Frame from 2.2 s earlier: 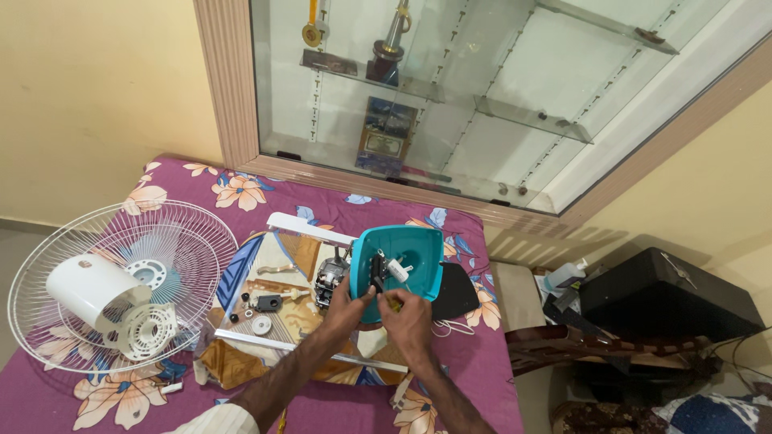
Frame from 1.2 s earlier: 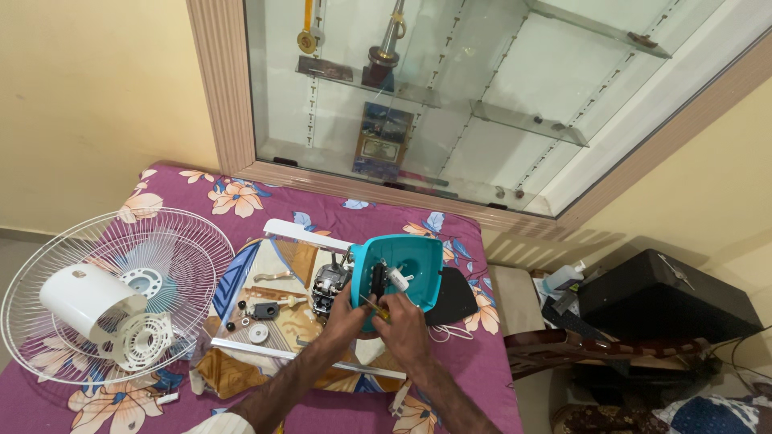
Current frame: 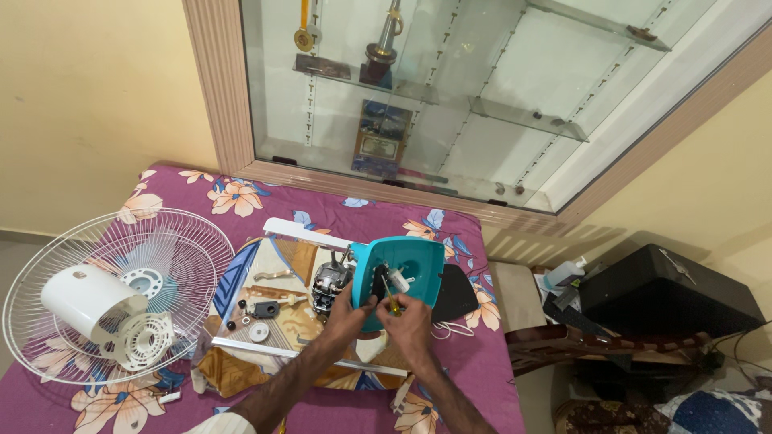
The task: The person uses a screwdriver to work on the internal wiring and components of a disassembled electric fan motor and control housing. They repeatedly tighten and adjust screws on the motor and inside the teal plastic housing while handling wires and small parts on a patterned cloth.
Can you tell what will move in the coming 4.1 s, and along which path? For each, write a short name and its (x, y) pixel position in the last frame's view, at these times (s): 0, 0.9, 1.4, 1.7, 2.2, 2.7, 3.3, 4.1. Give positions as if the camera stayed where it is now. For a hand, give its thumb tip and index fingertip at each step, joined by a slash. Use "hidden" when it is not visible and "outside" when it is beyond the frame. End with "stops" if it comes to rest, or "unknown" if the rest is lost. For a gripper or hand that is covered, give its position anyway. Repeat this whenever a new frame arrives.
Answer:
yellow-handled screwdriver: (392, 301) (384, 309) (395, 305) (392, 306) (398, 307) (398, 307) (401, 313) (325, 352)
right hand: (380, 304)/(385, 302) (377, 312)/(387, 290) (382, 308)/(386, 309) (379, 313)/(384, 308) (382, 311)/(387, 314) (380, 311)/(383, 311) (381, 313)/(383, 308) (310, 354)/(315, 348)

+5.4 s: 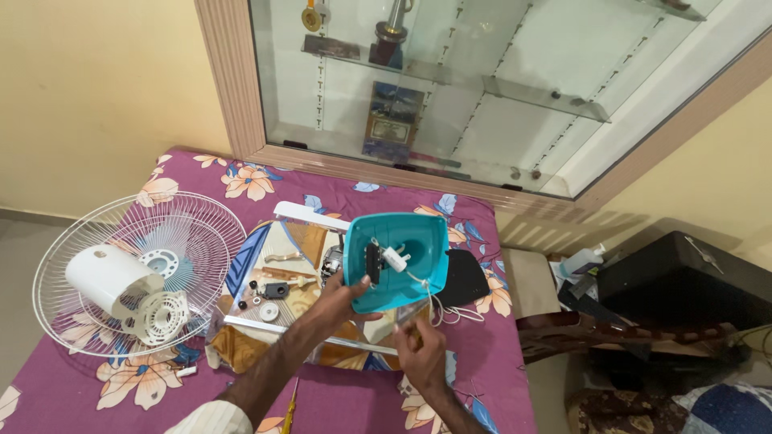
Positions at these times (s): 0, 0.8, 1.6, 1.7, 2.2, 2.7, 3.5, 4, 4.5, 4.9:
teal plastic fan base housing: (397, 260) (406, 272) (398, 303) (403, 304) (406, 298) (410, 304) stops
yellow-handled screwdriver: (411, 333) (431, 293) (459, 330) (460, 332) (451, 339) (450, 350) (437, 347) (463, 336) stops
black switch block with white push buttons: (373, 262) (405, 292) (428, 331) (430, 333) (422, 340) (415, 352) (412, 341) (412, 344) (407, 362) (398, 348)
white cylindrical capacitor: (394, 259) hidden hidden hidden hidden hidden hidden (443, 343) (442, 345) (425, 341)
left hand: (368, 277)/(368, 266) (378, 299)/(374, 279) (363, 322)/(366, 309) (369, 331)/(370, 317) (376, 336)/(355, 314) (399, 356)/(403, 357) (396, 346)/(408, 348) (404, 356)/(406, 346) (398, 379)/(400, 362) (388, 363)/(393, 342)
right hand: (393, 327)/(402, 333) (405, 296)/(421, 292) (433, 332)/(446, 325) (434, 334)/(447, 327) (425, 346)/(441, 332) (423, 359)/(437, 344) (420, 360)/(433, 339) (439, 352)/(452, 339) (444, 352)/(456, 343) (439, 341)/(455, 338)

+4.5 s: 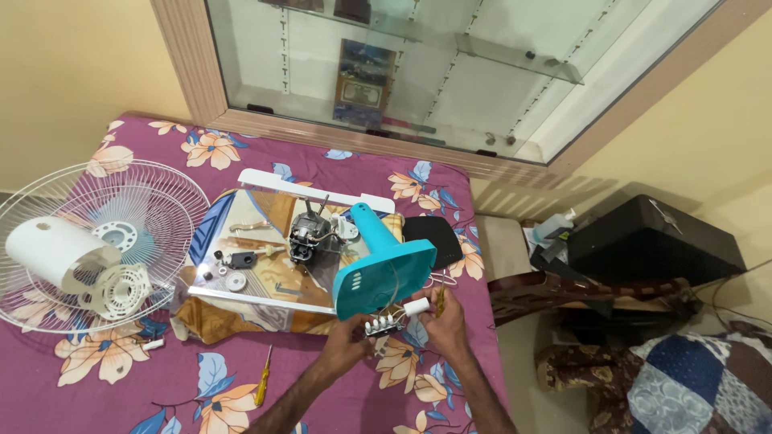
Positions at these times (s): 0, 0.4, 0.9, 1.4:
yellow-handled screwdriver: (440, 301) (440, 299) (434, 277) (437, 269)
black switch block with white push buttons: (382, 324) (373, 311) (377, 307) (384, 309)
white cylindrical capacitor: (416, 306) (398, 302) (395, 286) (397, 281)
left hand: (373, 341)/(376, 325) (362, 325)/(368, 306) (376, 315)/(374, 318) (380, 318)/(376, 300)
right hand: (418, 313)/(429, 303) (412, 302)/(428, 299) (406, 278)/(423, 277) (407, 277)/(427, 271)

